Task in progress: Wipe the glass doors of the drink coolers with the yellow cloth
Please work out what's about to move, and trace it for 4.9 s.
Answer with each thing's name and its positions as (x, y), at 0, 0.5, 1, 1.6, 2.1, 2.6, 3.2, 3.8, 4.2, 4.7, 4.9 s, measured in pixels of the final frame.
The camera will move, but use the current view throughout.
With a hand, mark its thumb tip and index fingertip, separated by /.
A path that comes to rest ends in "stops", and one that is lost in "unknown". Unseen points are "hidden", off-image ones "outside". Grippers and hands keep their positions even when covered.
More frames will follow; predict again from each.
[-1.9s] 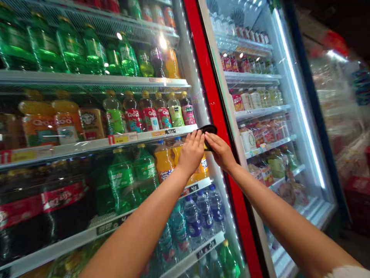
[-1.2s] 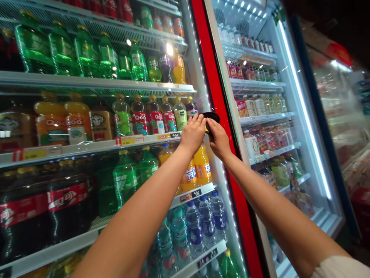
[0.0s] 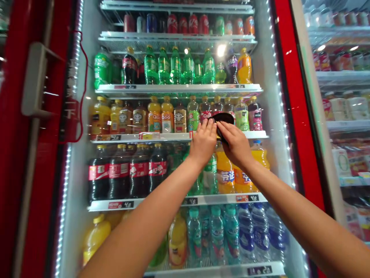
yellow and black cleaning cloth: (220, 124) (185, 123) (163, 124) (126, 144) (91, 147) (74, 142) (69, 134) (84, 129) (82, 129) (85, 130) (88, 129)
left hand: (211, 135)/(217, 123) (176, 136)/(183, 125) (151, 139)/(160, 125) (120, 162)/(126, 143) (83, 166)/(92, 148) (62, 164)/(74, 145) (65, 155)/(66, 138) (73, 158)/(61, 131) (62, 154)/(68, 139) (69, 154)/(76, 141) (67, 151)/(80, 138)
right hand: (227, 140)/(216, 123) (193, 139)/(179, 124) (169, 140)/(157, 126) (130, 163)/(118, 147) (95, 164)/(80, 151) (79, 157)/(70, 146) (65, 147)/(58, 140) (70, 144)/(57, 135) (62, 139)/(55, 136) (64, 136)/(59, 134) (69, 137)/(67, 131)

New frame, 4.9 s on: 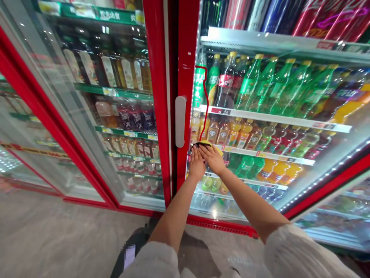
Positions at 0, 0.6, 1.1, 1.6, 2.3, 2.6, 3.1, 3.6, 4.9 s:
yellow and black cleaning cloth: (205, 146) (213, 142) (219, 142) (236, 138) (246, 155) (257, 144) (267, 147) (278, 149) (334, 156)
left hand: (201, 162)/(198, 149) (203, 156)/(204, 142) (211, 155)/(214, 141) (231, 153)/(234, 139) (237, 166)/(243, 153) (248, 156)/(255, 142) (255, 161)/(264, 148) (265, 162)/(276, 151) (319, 164)/(338, 155)
right hand: (204, 157)/(198, 150) (209, 153)/(202, 145) (217, 154)/(213, 144) (239, 153)/(236, 144) (247, 164)/(244, 155) (257, 155)/(256, 145) (270, 157)/(268, 147) (280, 159)/(278, 150) (321, 170)/(334, 157)

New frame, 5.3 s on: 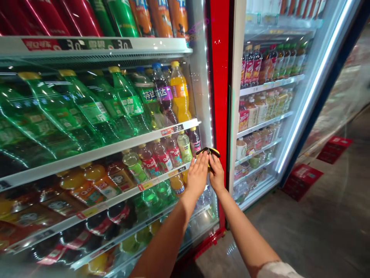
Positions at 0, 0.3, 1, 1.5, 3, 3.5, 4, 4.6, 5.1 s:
yellow and black cleaning cloth: (209, 153) (210, 163) (200, 139) (180, 148) (116, 181) (88, 200) (51, 219) outside outside
left hand: (202, 171)/(207, 156) (202, 179)/(209, 165) (193, 161)/(199, 144) (177, 172)/(178, 154) (104, 217)/(102, 194) (76, 232)/(69, 210) (47, 253)/(36, 229) outside outside
right hand: (211, 169)/(208, 156) (213, 177)/(210, 164) (204, 156)/(200, 141) (187, 167)/(179, 152) (126, 194)/(94, 188) (99, 213)/(62, 210) (73, 228)/(11, 237) outside outside

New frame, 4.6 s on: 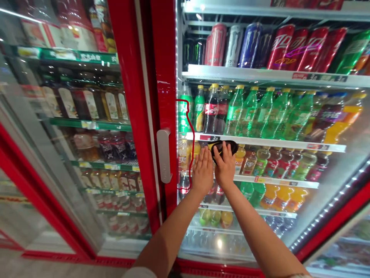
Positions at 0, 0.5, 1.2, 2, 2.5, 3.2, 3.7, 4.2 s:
yellow and black cleaning cloth: (223, 149) (201, 146) (188, 157) (185, 125) (199, 126) (200, 122) (204, 120) (226, 113)
left hand: (208, 166)/(209, 151) (190, 167)/(190, 150) (182, 178)/(179, 162) (183, 151)/(179, 131) (198, 139)/(192, 119) (204, 126)/(204, 106) (210, 130)/(211, 110) (230, 127)/(238, 107)
right hand: (219, 161)/(213, 147) (197, 157)/(191, 147) (184, 168)/(177, 161) (186, 139)/(177, 129) (198, 141)/(198, 123) (226, 143)/(228, 127) (243, 153)/(249, 135) (259, 150)/(267, 131)

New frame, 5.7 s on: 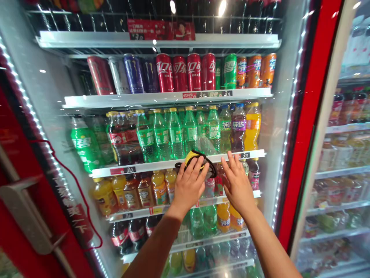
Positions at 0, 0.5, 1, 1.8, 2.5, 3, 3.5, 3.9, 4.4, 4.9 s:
yellow and black cleaning cloth: (197, 164) (209, 156) (223, 140) (241, 139) (273, 125) (279, 109) (275, 105) (271, 108) (244, 112) (216, 116)
left hand: (204, 178)/(211, 163) (216, 172)/(224, 156) (231, 157)/(238, 137) (247, 154)/(254, 137) (276, 144)/(286, 126) (281, 129)/(294, 109) (277, 123)/(291, 99) (267, 125)/(285, 97) (243, 129)/(257, 101) (222, 133)/(230, 105)
right hand: (226, 177)/(223, 157) (238, 176)/(232, 154) (256, 167)/(251, 147) (283, 168)/(276, 151) (300, 164)/(297, 146) (306, 159)/(301, 143) (303, 143)/(304, 120) (290, 134)/(291, 111) (261, 132)/(272, 111) (231, 131)/(236, 106)

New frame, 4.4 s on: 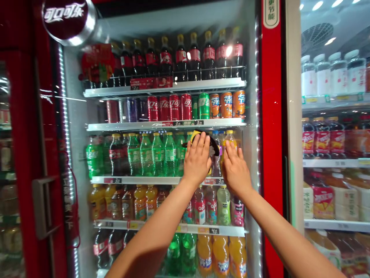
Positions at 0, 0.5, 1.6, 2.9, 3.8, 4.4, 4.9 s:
yellow and black cleaning cloth: (202, 143) (177, 145) (133, 145) (101, 161) (75, 153) (58, 161) (58, 148)
left hand: (207, 157)/(209, 135) (187, 159)/(181, 138) (143, 159)/(135, 141) (113, 177)/(106, 161) (82, 170)/(74, 155) (73, 176)/(56, 161) (73, 163)/(58, 148)
right hand: (225, 162)/(223, 144) (194, 159)/(187, 139) (148, 157)/(134, 141) (110, 171)/(97, 160) (81, 165)/(77, 157) (67, 170)/(61, 164) (67, 158)/(64, 151)

